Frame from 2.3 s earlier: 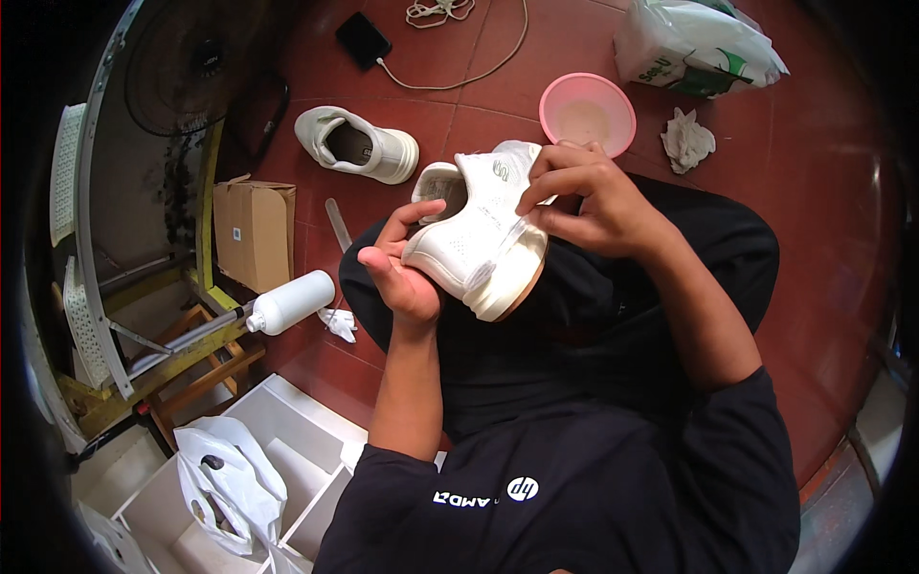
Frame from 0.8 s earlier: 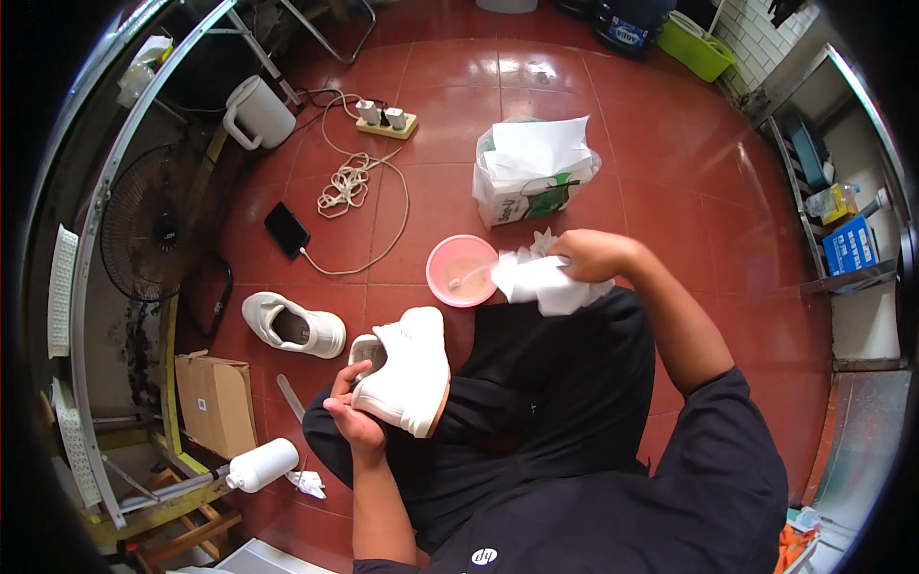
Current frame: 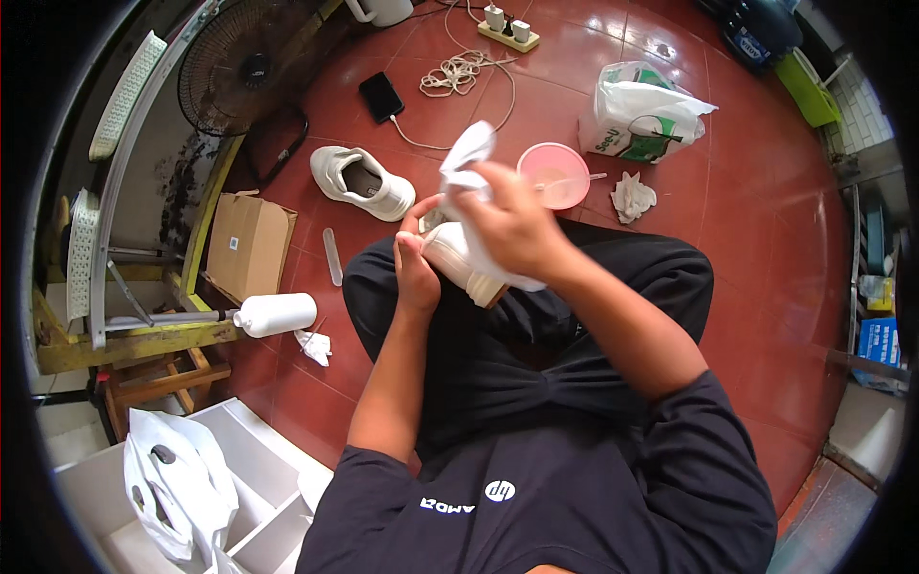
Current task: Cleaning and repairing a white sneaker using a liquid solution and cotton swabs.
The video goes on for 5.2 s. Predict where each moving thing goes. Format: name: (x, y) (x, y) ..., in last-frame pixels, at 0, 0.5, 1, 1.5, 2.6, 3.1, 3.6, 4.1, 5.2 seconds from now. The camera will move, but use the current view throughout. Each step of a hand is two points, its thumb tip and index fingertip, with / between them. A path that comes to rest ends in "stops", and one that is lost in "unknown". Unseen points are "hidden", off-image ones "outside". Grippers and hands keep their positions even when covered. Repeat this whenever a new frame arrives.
white sneaker: (462, 263) (488, 230) (470, 260) (496, 232) (493, 233) (483, 256) (470, 259) (498, 229) (496, 225)
white tissue sheet: (471, 194) (479, 278) (471, 244) (479, 280) (467, 282) (506, 203) (472, 239) (472, 291) (457, 291)
left hand: (401, 232)/(449, 197) (369, 243)/(423, 213) (372, 238)/(422, 204) (374, 242)/(419, 197) (373, 234)/(423, 205) (368, 236)/(423, 208) (367, 234)/(421, 208) (368, 235)/(424, 210) (363, 240)/(414, 207)
right hand: (471, 191)/(475, 172) (413, 225)/(432, 233) (433, 189)/(440, 199) (413, 215)/(433, 226) (415, 234)/(431, 232) (478, 146)/(467, 173) (458, 170)/(442, 190) (415, 210)/(424, 226) (422, 258)/(433, 240)

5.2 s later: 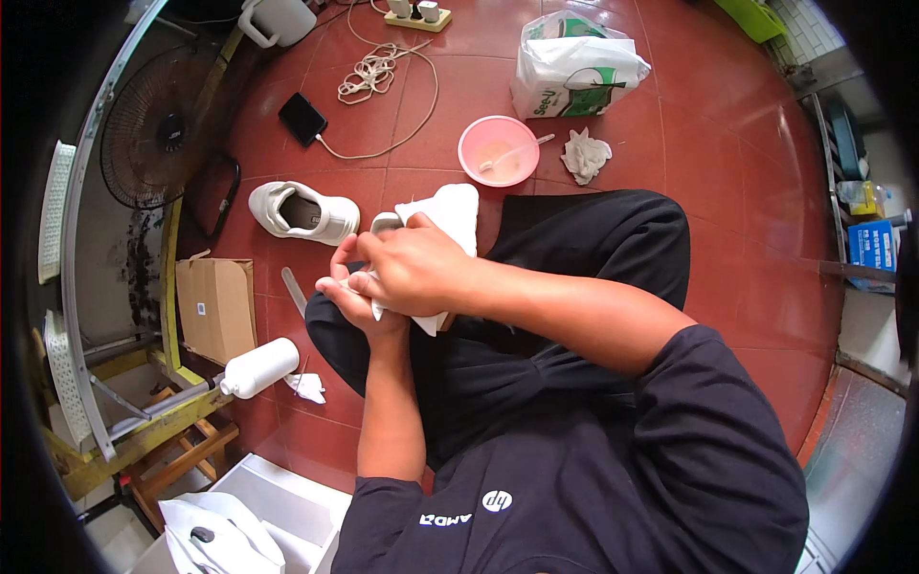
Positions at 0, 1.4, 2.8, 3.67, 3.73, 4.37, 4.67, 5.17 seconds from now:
white sneaker: (438, 230) (431, 273) (429, 242) (424, 271) (428, 270) (439, 234) (440, 235) (430, 268)
white tissue sheet: (416, 310) (386, 248) (403, 278) (434, 241) (441, 217) (429, 311) (357, 271) (528, 167)
left hand: (308, 288)/(352, 235) (313, 275)/(359, 228) (317, 267)/(365, 228) (319, 261)/(367, 227) (318, 262)/(367, 227) (303, 290)/(356, 226) (309, 289)/(356, 227) (313, 296)/(360, 240)
right hand: (371, 288)/(378, 264) (368, 250)/(368, 252) (419, 292)/(397, 239) (435, 235)/(403, 212) (435, 211)/(401, 192) (361, 279)/(371, 269) (357, 276)/(373, 262) (527, 124)/(502, 138)

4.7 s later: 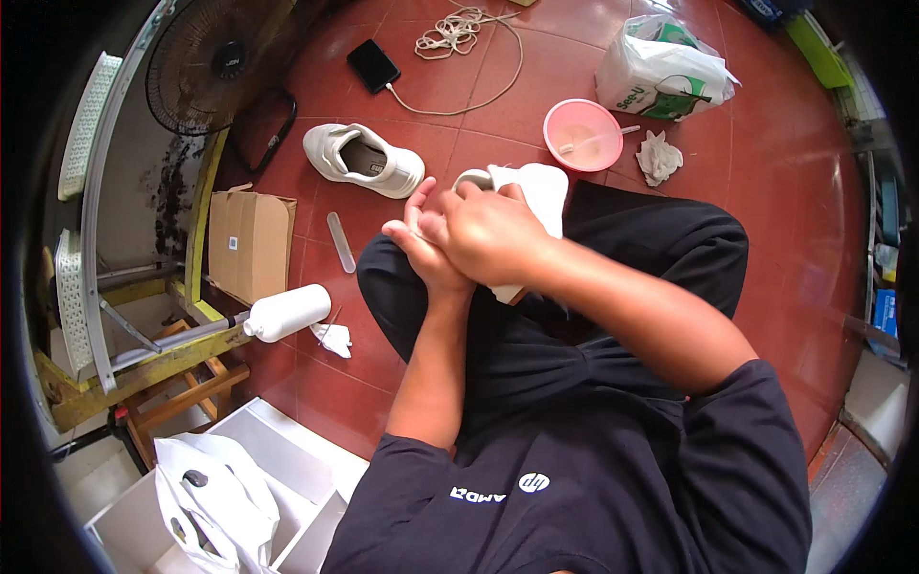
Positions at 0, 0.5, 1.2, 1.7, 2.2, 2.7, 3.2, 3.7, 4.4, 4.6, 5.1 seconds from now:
white sneaker: (520, 205) (506, 236) (483, 219) (489, 219) (498, 220) stops
clear plastic toothbrush: (600, 138) (600, 138) (600, 138) (623, 138) (558, 200) (525, 211) (522, 204) (515, 197) (562, 152) (602, 127) (594, 139)
white tissue sheet: (428, 225) (615, 157) hidden hidden (627, 205) (602, 200) (597, 194) (588, 187) (633, 171) (643, 158) (617, 157)
left hand: (373, 235)/(428, 181) (379, 243)/(433, 194) (376, 205)/(406, 187) (391, 192)/(420, 180) (415, 183)/(445, 177) (427, 180)/(450, 175) (422, 181)/(448, 178) (402, 189)/(449, 178) stops
right hand: (429, 230)/(445, 219) (622, 115)/(594, 122) (617, 132)/(609, 119) (649, 146)/(647, 148) (590, 166)/(600, 176) (566, 175)/(577, 177) (564, 169)/(579, 169) (557, 160)/(571, 163) (601, 131)/(602, 142) (631, 122)/(639, 128) (616, 110)/(617, 122)

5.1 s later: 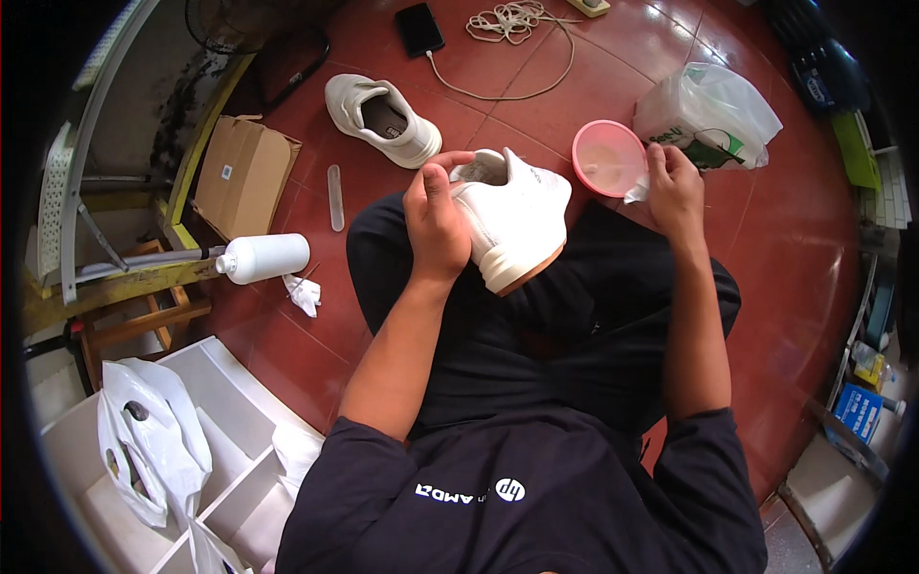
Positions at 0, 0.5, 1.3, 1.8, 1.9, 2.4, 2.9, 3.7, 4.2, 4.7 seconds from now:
white sneaker: (513, 218) (495, 204) (497, 219) (500, 217) (498, 219) (505, 205) (492, 211) (527, 205) (524, 219) (503, 234)
white tissue sheet: (638, 188) (451, 248) (488, 238) (524, 250) (509, 250) (492, 267) (489, 237) (440, 243) (439, 194) (461, 245)
left hand: (424, 160)/(474, 157) (397, 169)/(455, 159) (417, 160)/(457, 169) (420, 159)/(457, 173) (421, 156)/(457, 171) (419, 155)/(457, 172) (413, 162)/(448, 171) (382, 178)/(438, 161) (385, 180)/(439, 164) (361, 189)/(411, 167)
right hand: (651, 143)/(647, 155) (459, 216)/(462, 151) (509, 224)/(499, 198) (546, 231)/(526, 221) (538, 228)/(517, 218) (519, 254)/(504, 243) (514, 219)/(509, 207) (435, 202)/(454, 193) (424, 184)/(456, 180) (430, 179)/(452, 198)

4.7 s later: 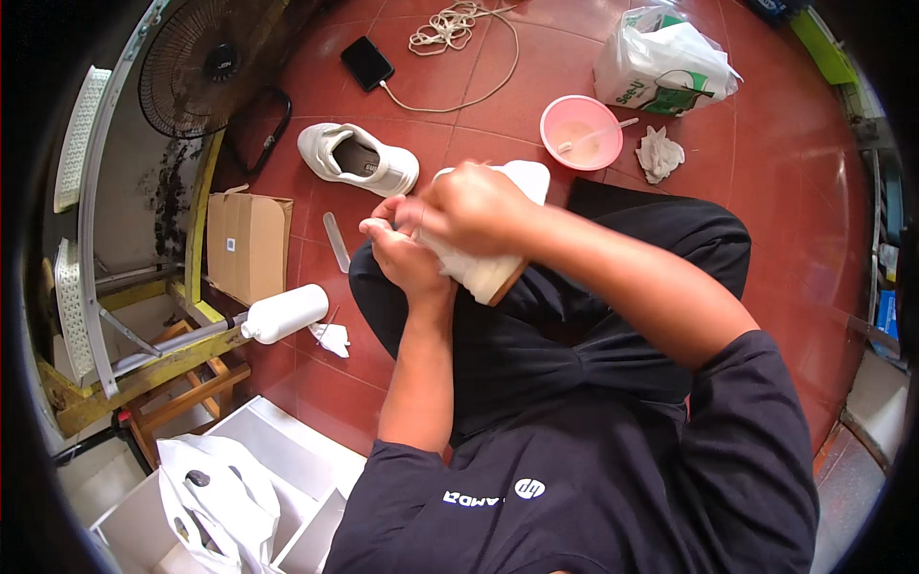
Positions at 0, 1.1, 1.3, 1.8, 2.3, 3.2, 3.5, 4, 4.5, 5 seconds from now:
white sneaker: (495, 237) (472, 233) (478, 223) (465, 222) (474, 219) (474, 224) (482, 221) (483, 220) (475, 223) (488, 219)
white tissue sheet: (452, 260) (460, 213) (616, 174) (626, 164) stops
crumpled white tissue: (659, 154) (659, 154) (659, 154) (663, 146) (666, 140) (651, 146) (642, 141) (663, 159) (644, 162) (651, 155)
left hand: (352, 230)/(392, 198) (359, 215)/(396, 198) (414, 219)/(422, 211) (431, 224)/(431, 229) (439, 223)/(438, 226) (443, 226)/(443, 227) (450, 225)/(450, 224) (448, 224)/(449, 228) (437, 226)/(439, 233) (452, 223)/(456, 227)
right hand: (408, 207)/(436, 216) (443, 106)/(445, 155) (590, 93)/(580, 125) (628, 116)/(632, 125) (677, 129)/(683, 131) (663, 135)/(660, 128) (655, 135)/(656, 134) (677, 155)/(676, 151) (644, 145)/(644, 138) (638, 119)/(638, 113)

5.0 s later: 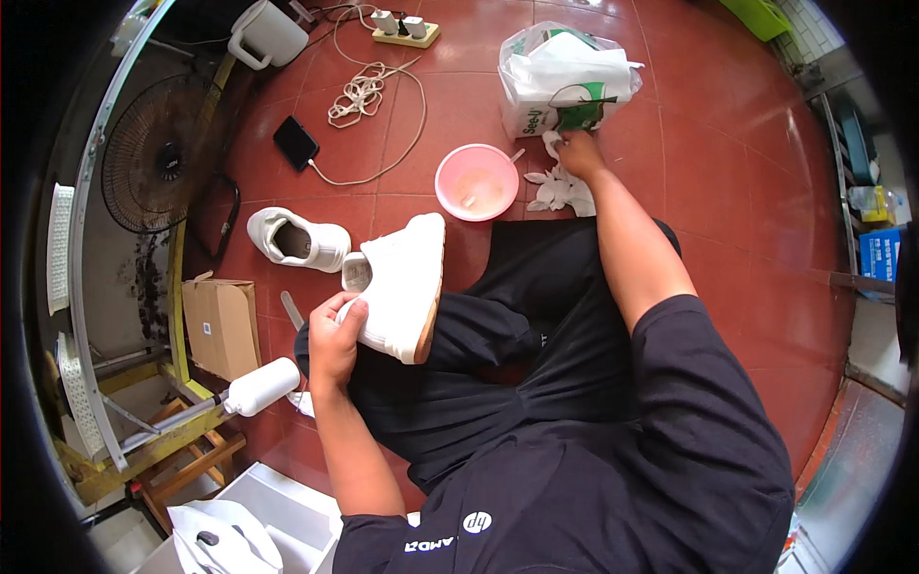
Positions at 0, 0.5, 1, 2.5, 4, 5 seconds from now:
white sneaker: (398, 288) (401, 296) (380, 296) (356, 209) (370, 227) (375, 226)
clear plastic toothbrush: (495, 177) (495, 177) (495, 177) (487, 167) (362, 185) (379, 196)
crumpled white tissue: (569, 175) (569, 187) (560, 198) (537, 205) stops
left hand: (364, 301)/(372, 301) (373, 314)/(381, 300) (363, 334)/(361, 287) (277, 195)/(313, 177) (294, 199)/(363, 174) (303, 195)/(369, 175)
right hand: (550, 142)/(552, 134) (559, 153)/(560, 157) (548, 183)/(548, 170) (517, 167)/(517, 162) (415, 166)/(418, 155) (428, 173)/(433, 163)

